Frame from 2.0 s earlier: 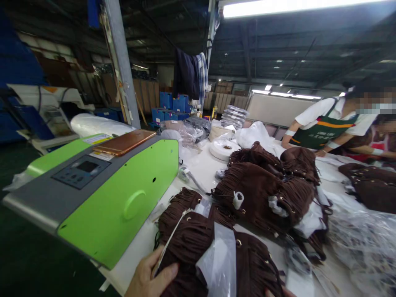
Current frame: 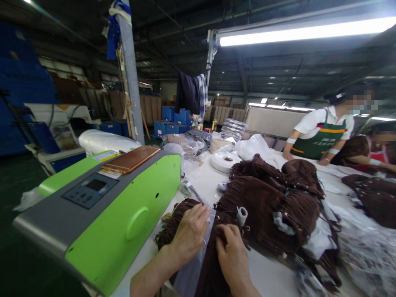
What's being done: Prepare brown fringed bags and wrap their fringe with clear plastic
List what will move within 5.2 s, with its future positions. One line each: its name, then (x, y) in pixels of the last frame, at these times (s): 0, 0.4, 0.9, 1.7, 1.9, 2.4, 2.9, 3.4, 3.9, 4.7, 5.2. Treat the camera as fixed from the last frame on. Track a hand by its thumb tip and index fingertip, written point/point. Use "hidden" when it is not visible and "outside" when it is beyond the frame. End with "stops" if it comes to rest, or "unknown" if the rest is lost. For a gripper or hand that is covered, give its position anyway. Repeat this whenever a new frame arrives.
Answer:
left hand: (204, 225)/(209, 214) (208, 237)/(208, 217) stops
right hand: (220, 235)/(215, 227) (231, 235)/(224, 234) (225, 231)/(219, 230) (256, 251)/(252, 249) (245, 252)/(245, 246) (259, 274)/(258, 273) (241, 283)/(243, 284) (230, 276)/(237, 264) (255, 282)/(249, 271) (238, 273)/(237, 276) (249, 284)/(247, 279)

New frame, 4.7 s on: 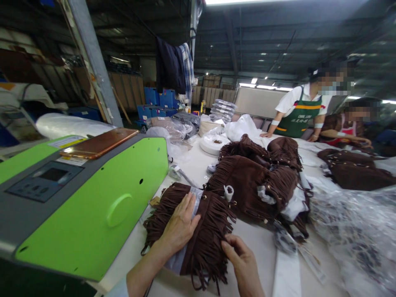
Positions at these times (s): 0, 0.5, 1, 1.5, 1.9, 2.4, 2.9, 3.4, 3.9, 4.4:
right hand: (225, 241)/(225, 243) (236, 249)/(234, 245) (221, 232)/(222, 236) (235, 243)/(231, 238) (237, 241)/(237, 245) (236, 249)/(230, 252) (238, 240)/(236, 233) (219, 239)/(226, 245) (237, 243)/(237, 238) (218, 257)/(217, 246)

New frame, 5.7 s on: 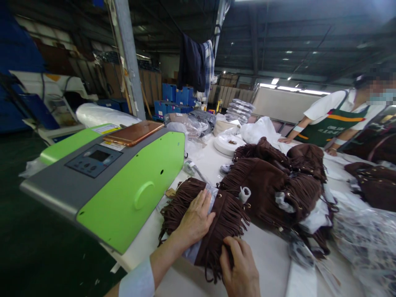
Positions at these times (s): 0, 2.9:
left hand: (212, 214)/(211, 195) (204, 224)/(208, 204)
right hand: (225, 249)/(224, 243) (218, 212)/(216, 198)

